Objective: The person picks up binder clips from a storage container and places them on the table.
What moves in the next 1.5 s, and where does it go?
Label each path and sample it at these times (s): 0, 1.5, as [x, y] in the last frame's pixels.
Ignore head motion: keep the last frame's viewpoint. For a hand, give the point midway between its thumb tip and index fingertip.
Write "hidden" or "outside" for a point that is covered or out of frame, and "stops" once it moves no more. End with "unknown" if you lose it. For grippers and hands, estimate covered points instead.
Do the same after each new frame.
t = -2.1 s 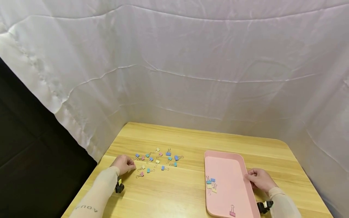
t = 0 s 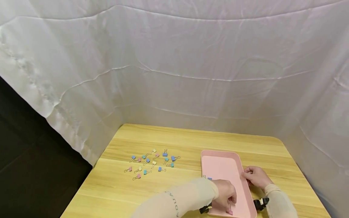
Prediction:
pink binder clip: [230, 211] [223, 190]
left hand: [233, 208] [224, 191]

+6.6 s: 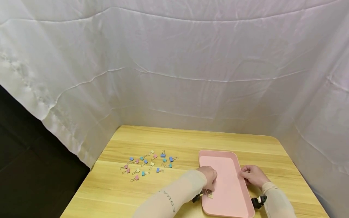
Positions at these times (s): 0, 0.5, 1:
left hand: [214, 188] [215, 186] [198, 167]

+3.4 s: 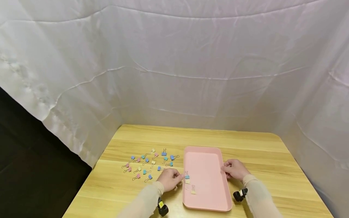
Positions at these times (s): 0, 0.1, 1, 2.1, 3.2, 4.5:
teal binder clip: [187, 177] [187, 177] [187, 177] [184, 176] [184, 175] [171, 164]
right hand: [223, 168] [222, 168] [212, 154] [187, 177] [188, 176] [173, 164]

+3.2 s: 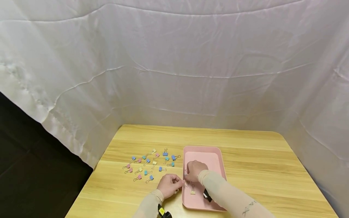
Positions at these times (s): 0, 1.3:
teal binder clip: [186, 176] [172, 165]
right hand: [190, 176] [174, 165]

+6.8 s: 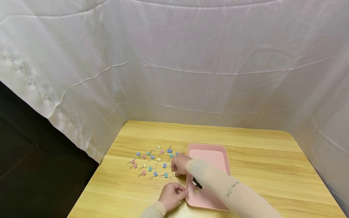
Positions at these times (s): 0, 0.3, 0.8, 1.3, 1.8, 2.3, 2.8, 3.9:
yellow binder clip: [197, 190] [197, 190] [197, 190] [197, 190] [197, 190] [197, 192] [196, 192] [176, 166]
right hand: [176, 173] [178, 169] [199, 164] [202, 176] [200, 189] [199, 192] [197, 192] [178, 167]

